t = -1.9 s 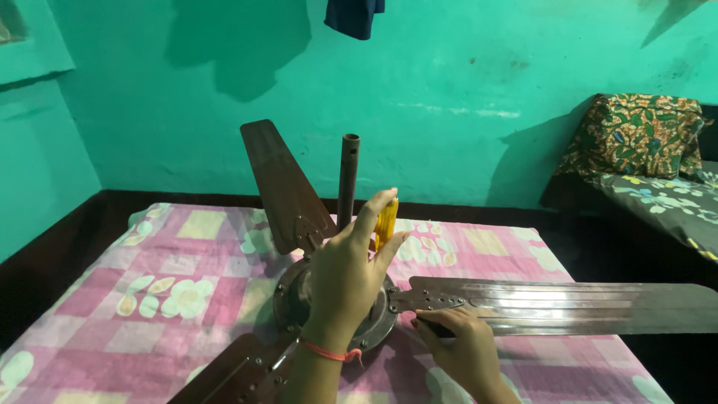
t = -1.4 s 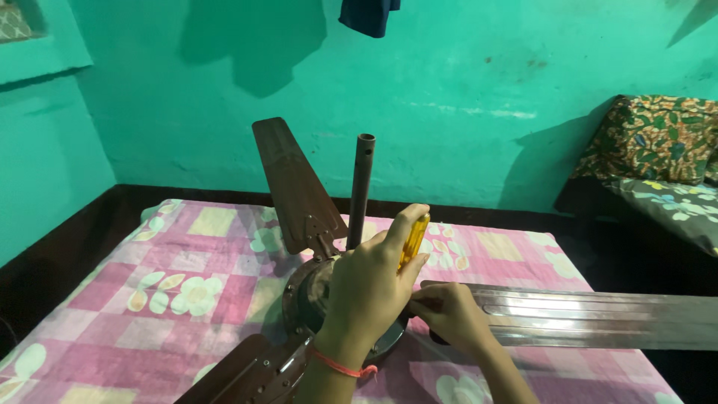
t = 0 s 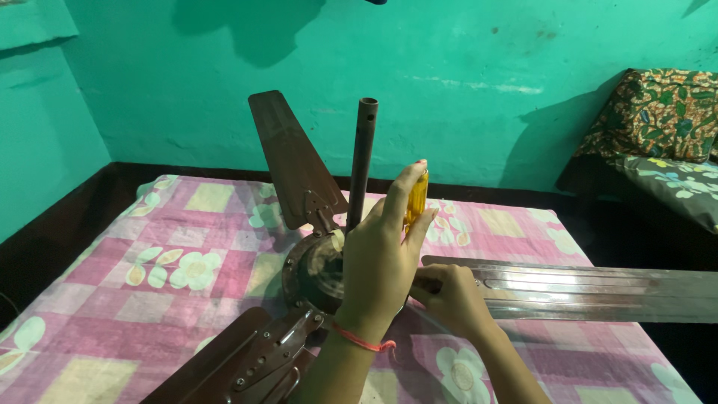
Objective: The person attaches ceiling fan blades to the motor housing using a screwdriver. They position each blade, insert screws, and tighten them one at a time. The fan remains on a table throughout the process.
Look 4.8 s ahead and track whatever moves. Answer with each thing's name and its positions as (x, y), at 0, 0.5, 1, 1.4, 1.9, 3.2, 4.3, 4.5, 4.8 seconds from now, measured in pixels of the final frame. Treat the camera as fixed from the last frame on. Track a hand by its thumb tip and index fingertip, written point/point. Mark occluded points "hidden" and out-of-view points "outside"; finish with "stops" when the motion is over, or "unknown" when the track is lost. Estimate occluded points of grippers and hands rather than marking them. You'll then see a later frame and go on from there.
yellow-handled screwdriver: (415, 209) (418, 209) (425, 213) (424, 214) (420, 192) (440, 192) (461, 192) (463, 191) (449, 190)
left hand: (437, 209)/(418, 161) (430, 211)/(423, 167) (438, 213)/(434, 165) (438, 222)/(432, 173) (432, 200)/(421, 148) (443, 202)/(444, 149) (455, 217)/(464, 156) (460, 212)/(467, 162) (452, 201)/(454, 154)

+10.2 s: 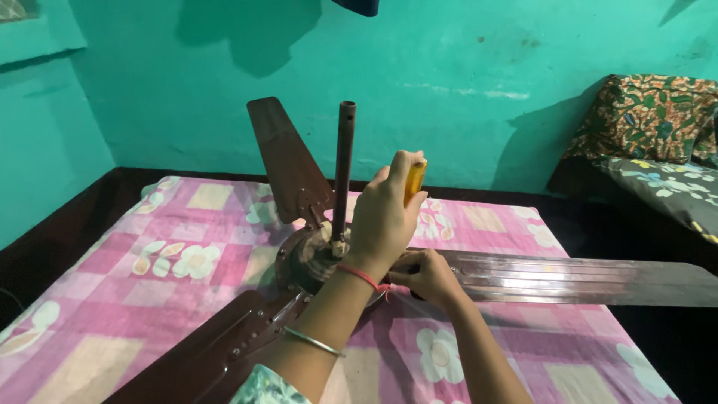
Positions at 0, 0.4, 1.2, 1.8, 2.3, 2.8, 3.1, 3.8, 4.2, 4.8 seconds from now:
yellow-handled screwdriver: (413, 185) (417, 190) (404, 187) (404, 182) (394, 182) (416, 189) (420, 188) (411, 187) (407, 187) (413, 185)
left hand: (427, 188)/(418, 151) (433, 194)/(430, 155) (418, 190)/(415, 148) (419, 185)/(414, 144) (410, 184)/(402, 142) (440, 193)/(427, 150) (432, 189)/(435, 151) (426, 188)/(423, 150) stops

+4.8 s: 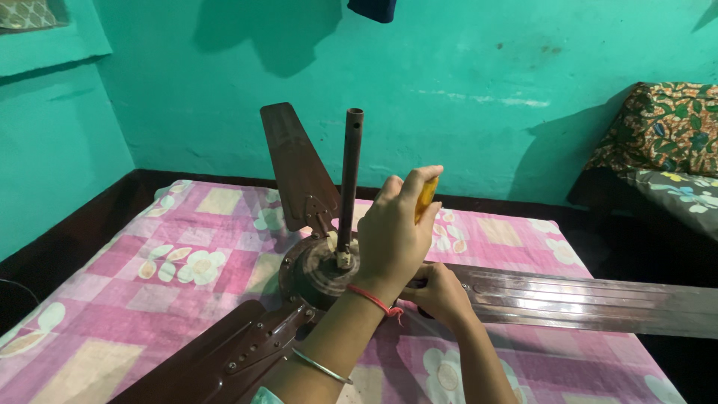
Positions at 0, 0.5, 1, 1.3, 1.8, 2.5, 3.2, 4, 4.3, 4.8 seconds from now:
left hand: (438, 205)/(434, 166) (440, 202)/(437, 165) (444, 205)/(443, 168) (445, 206)/(446, 168) (435, 197)/(435, 163) (438, 202)/(440, 162) (446, 204)/(441, 166) (439, 204)/(443, 164) (435, 209)/(440, 162) (426, 217)/(405, 162)
right hand: (397, 293)/(405, 287) (396, 292)/(404, 286) (400, 293)/(411, 291) (396, 288)/(411, 273) (396, 291)/(402, 282) (397, 292)/(405, 285) (397, 291)/(402, 285) (404, 296)/(407, 294) (411, 292)/(400, 282) (426, 189)/(425, 163)

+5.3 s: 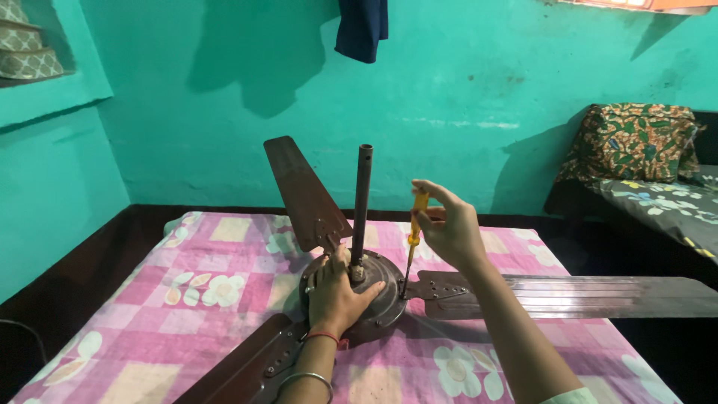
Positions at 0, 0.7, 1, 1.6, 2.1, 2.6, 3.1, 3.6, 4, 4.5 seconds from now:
left hand: (382, 285)/(341, 241) (389, 303)/(347, 242) stops
right hand: (417, 211)/(415, 180) (406, 219)/(416, 182) (411, 220)/(416, 185) (415, 222)/(422, 180) (414, 224)/(416, 182) (413, 223)/(416, 184) (412, 226)/(416, 186) (413, 224)/(418, 185) (413, 228)/(418, 184) (414, 234)/(424, 186)

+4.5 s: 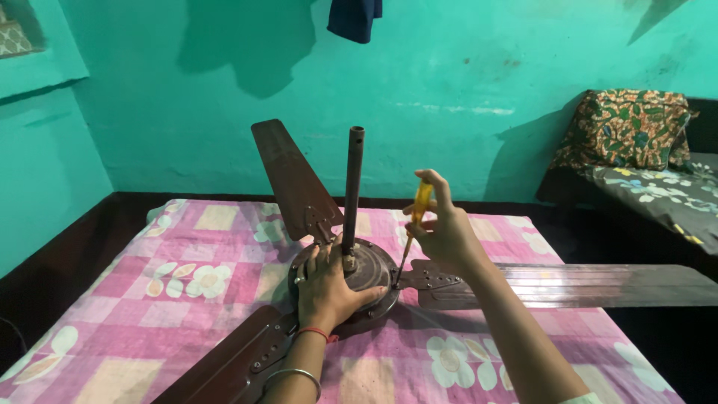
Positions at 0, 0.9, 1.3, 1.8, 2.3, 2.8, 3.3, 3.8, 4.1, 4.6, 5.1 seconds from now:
right hand: (408, 224)/(418, 174) (406, 212)/(429, 160) (405, 215)/(423, 164) (401, 216)/(414, 165) (397, 219)/(414, 168) (418, 243)/(434, 185) (410, 239)/(429, 183) (409, 241)/(423, 185) (410, 241)/(422, 182) (416, 240)/(428, 183) (418, 245)/(426, 191)

